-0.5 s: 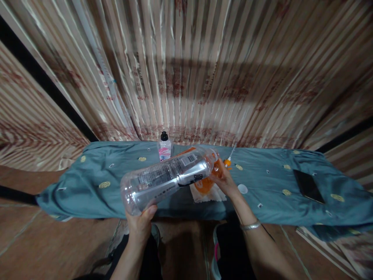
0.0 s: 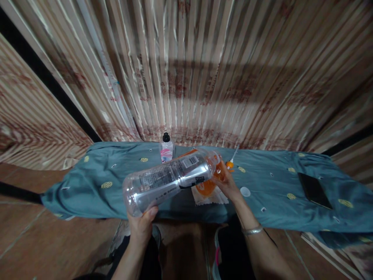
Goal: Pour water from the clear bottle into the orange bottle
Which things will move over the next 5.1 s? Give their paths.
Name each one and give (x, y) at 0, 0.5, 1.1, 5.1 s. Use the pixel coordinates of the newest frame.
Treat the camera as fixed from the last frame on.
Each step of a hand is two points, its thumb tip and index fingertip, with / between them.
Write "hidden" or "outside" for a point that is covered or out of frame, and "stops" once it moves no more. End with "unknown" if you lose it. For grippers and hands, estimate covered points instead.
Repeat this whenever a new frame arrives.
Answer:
left hand: (154, 204)/(145, 191) (151, 203)/(149, 212) (145, 207)/(148, 217) unknown

